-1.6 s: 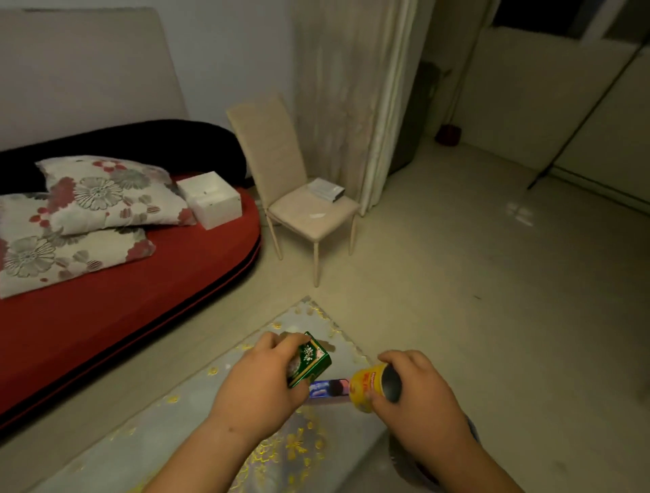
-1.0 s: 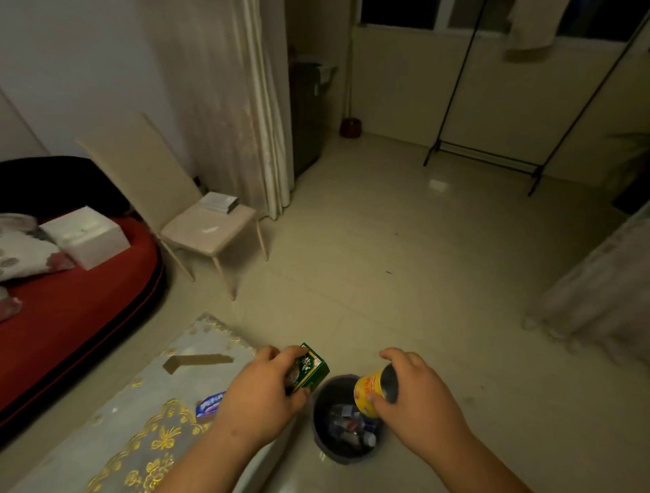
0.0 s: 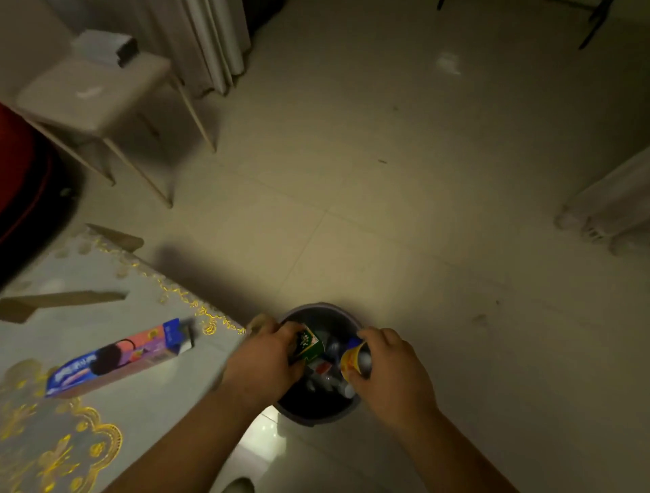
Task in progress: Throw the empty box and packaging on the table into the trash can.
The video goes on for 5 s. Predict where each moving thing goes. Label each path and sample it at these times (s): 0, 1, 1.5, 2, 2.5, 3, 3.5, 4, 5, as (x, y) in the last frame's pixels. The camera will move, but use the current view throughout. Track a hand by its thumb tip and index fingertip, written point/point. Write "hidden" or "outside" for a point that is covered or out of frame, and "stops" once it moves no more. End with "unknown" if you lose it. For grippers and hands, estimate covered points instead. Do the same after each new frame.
yellow cylindrical can: (355, 361) (308, 365) stops
blue and pink Oreo box: (116, 359) (116, 359) (116, 359) (116, 359) (116, 359) (110, 352) outside outside (356, 326)
brown cardboard strip: (61, 301) (61, 301) (61, 301) (61, 301) (61, 301) (50, 301) outside outside (300, 325)
left hand: (305, 363)/(303, 325) (293, 369)/(282, 316) outside outside (19, 316)/(21, 278) (57, 300)/(74, 288) outside outside (313, 316)/(311, 295)
right hand: (347, 365)/(357, 328) (341, 376)/(357, 325) outside/(206, 313) outside (51, 339)/(75, 294) (116, 367)/(111, 340) (1, 311)/(22, 257) outside/(47, 128) (357, 349)/(375, 326)

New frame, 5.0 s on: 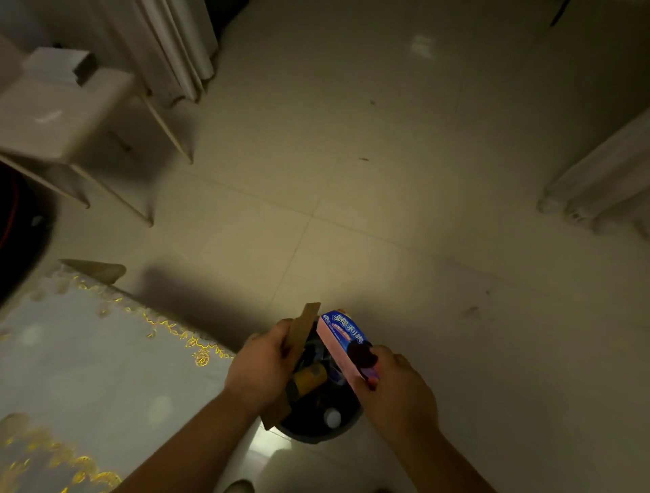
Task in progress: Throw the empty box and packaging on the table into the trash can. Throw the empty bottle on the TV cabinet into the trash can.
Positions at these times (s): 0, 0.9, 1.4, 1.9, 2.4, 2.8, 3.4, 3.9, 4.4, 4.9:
blue and pink Oreo box: (350, 349) (322, 378) stops
brown cardboard strip: (292, 356) (291, 386) stops
left hand: (305, 346)/(301, 323) (274, 370)/(281, 330) unknown
right hand: (353, 374)/(369, 347) (342, 375)/(355, 337) unknown

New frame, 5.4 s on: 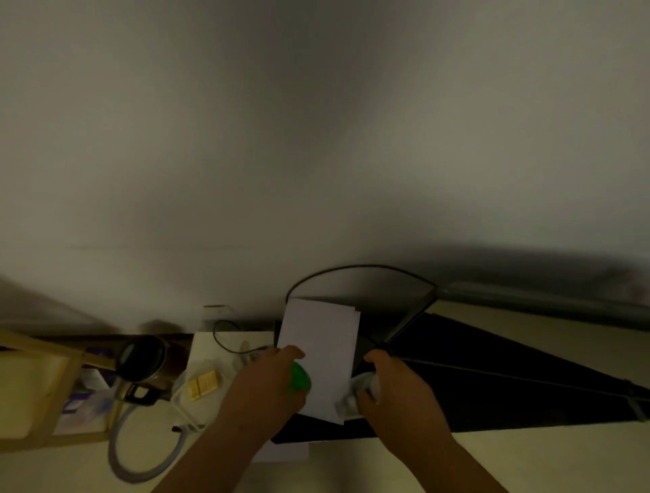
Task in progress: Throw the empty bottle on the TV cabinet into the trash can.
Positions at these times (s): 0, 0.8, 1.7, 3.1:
small green bottle: (299, 378) outside hidden hidden
clear bottle with white cap: (357, 396) (225, 460) hidden hidden
left hand: (307, 394)/(303, 353) outside unknown
right hand: (355, 389)/(361, 358) outside/(172, 406) unknown

